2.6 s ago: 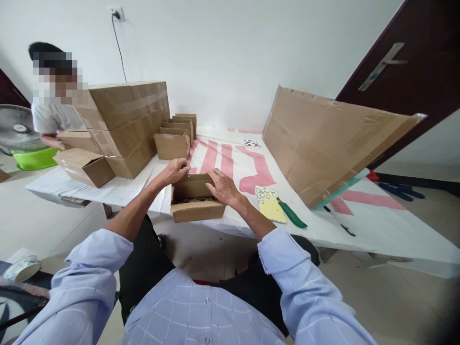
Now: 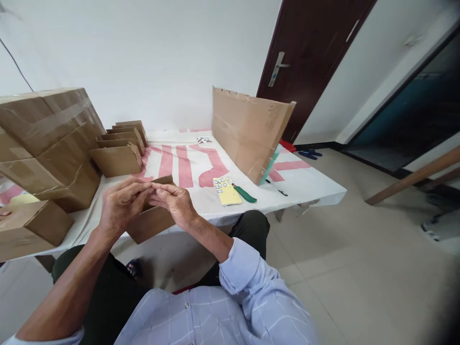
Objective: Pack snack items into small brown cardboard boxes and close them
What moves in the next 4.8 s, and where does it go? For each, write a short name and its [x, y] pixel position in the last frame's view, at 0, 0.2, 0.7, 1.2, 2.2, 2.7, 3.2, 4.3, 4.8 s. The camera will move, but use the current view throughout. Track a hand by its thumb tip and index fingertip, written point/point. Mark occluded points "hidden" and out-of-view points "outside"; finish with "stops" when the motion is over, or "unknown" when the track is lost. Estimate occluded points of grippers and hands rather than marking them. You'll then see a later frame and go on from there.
small open brown cardboard box: [151, 217] [151, 217] [151, 217] [151, 217] [151, 217] [141, 210] [145, 216] [167, 208] [160, 215]
white Super Meal snack pouch: hidden hidden hidden hidden hidden [147, 215] [147, 215] [157, 213] [154, 216]
left hand: [153, 188]/[156, 190] [157, 194]/[161, 197] [170, 217]/[179, 213] [185, 233]/[177, 237] [122, 208]/[126, 200] [137, 224]/[130, 200] [138, 238]/[125, 223] [161, 224]/[151, 203] [159, 235]/[154, 199]
right hand: [154, 189]/[150, 186] [161, 193]/[157, 192] [174, 213]/[165, 218] [178, 231]/[175, 241] [223, 166]/[220, 172] [173, 211]/[171, 214] [184, 198]/[182, 191] [178, 214]/[171, 209] [184, 214]/[178, 218]

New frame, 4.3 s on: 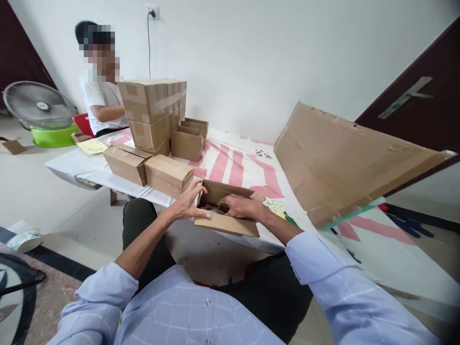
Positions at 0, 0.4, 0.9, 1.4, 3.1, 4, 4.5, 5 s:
small open brown cardboard box: [227, 209] [226, 212] [226, 214] [227, 215] [228, 221] [221, 174] [225, 173] [225, 173]
white Super Meal snack pouch: [214, 208] [212, 209] [213, 210] [213, 211] hidden [248, 202] [233, 187] [231, 186]
left hand: [211, 219]/[207, 195] [207, 228]/[210, 193] [207, 228]/[211, 190] [204, 229]/[210, 188] [218, 234]/[206, 195] [211, 195]/[213, 172] [217, 190]/[212, 194] [214, 195]/[209, 184]
right hand: [224, 217]/[217, 208] [229, 219]/[221, 220] [230, 222]/[223, 223] [226, 223]/[220, 226] unknown

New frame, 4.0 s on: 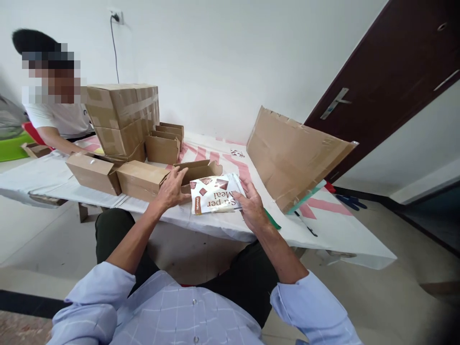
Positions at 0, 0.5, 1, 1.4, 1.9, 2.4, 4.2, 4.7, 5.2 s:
small open brown cardboard box: [197, 173] [198, 171] [198, 171] [198, 171] [198, 171] [198, 171] [195, 179] [201, 180] [205, 187]
white Super Meal snack pouch: [216, 194] [204, 183] [206, 184] [202, 192] [212, 207] [199, 192] [178, 125] [177, 143] [176, 149]
left hand: [190, 194]/[189, 172] [192, 188]/[189, 192] [190, 193]/[186, 183] [185, 195]/[182, 193] [189, 205]/[185, 192] [190, 193]/[187, 190] [162, 133]/[157, 123] [160, 153]/[158, 148] [160, 158]/[153, 155]
right hand: [230, 191]/[235, 176] [225, 194]/[222, 185] [214, 184]/[214, 185] [205, 197]/[206, 190] [219, 206]/[214, 198] [209, 191]/[209, 190] [203, 174]/[205, 166] [218, 187]/[213, 189] [222, 191]/[216, 190]

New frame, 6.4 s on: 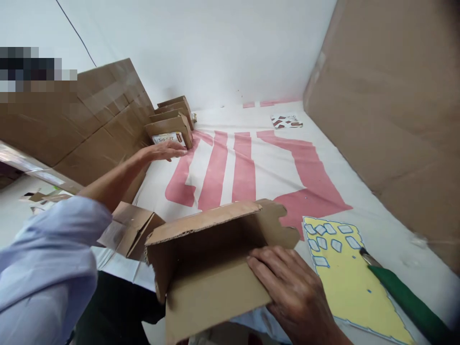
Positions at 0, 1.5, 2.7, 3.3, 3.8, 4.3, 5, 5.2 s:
small open brown cardboard box: [216, 268] [163, 155] [155, 143] stops
small taped brown cardboard box: [133, 232] [133, 232] [133, 232] [142, 224] [148, 229] [174, 241] [179, 266] [181, 270]
red snack packet: hidden [2, 201] [2, 201] [2, 201] [87, 206] [116, 193] [140, 240] [140, 240]
right hand: [268, 271]/[240, 262] [247, 253]/[236, 243] [193, 264]/[195, 226] [150, 242]/[164, 200] [163, 250]/[176, 202] [190, 272]/[207, 217] [209, 292]/[215, 230] [215, 289]/[214, 237]

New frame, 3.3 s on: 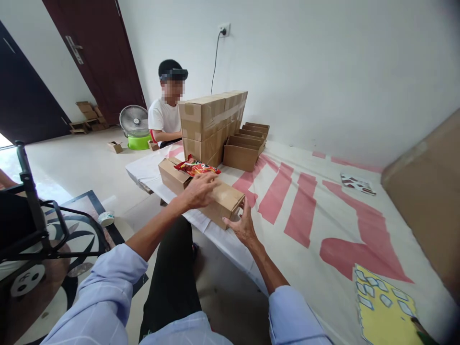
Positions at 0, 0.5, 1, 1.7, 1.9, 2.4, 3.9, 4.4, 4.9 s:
small taped brown cardboard box: [221, 202] [224, 208] [246, 225] [254, 242] [256, 245] [258, 247] [266, 247] [267, 244] [263, 247]
red snack packet: [196, 168] [206, 173] [231, 175] [250, 209] [250, 209] [250, 209] [242, 168] stops
left hand: [210, 197]/[220, 184] [191, 175]/[200, 167] [216, 176]/[221, 169] [235, 217]/[237, 216] [236, 230]/[235, 225] [239, 245]/[230, 232] [238, 162]/[231, 163] [248, 183]/[246, 180] [243, 239]/[246, 239]
right hand: [222, 217]/[244, 195] [234, 226]/[256, 201] [258, 250]/[282, 221] [273, 268]/[291, 232] [278, 269]/[292, 235] [284, 273]/[286, 250] [287, 278]/[302, 255] [288, 275]/[304, 257] [302, 285]/[297, 287]

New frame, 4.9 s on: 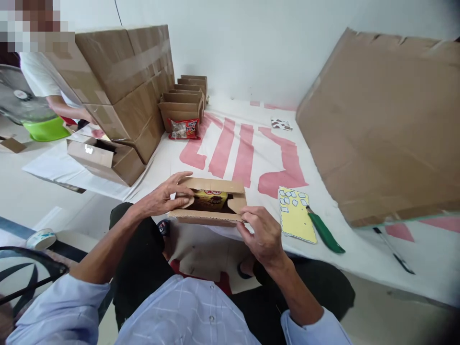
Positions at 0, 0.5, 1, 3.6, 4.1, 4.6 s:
small taped brown cardboard box: [208, 201] [207, 207] [211, 212] hidden hidden hidden
left hand: [190, 201]/[195, 199] [189, 211]/[195, 202] [189, 219]/[194, 208] unknown
right hand: [241, 218]/[237, 221] [237, 206]/[237, 202] [238, 207]/[234, 206] [337, 205]/[332, 206] [338, 211]/[332, 211] [333, 212]/[331, 216]

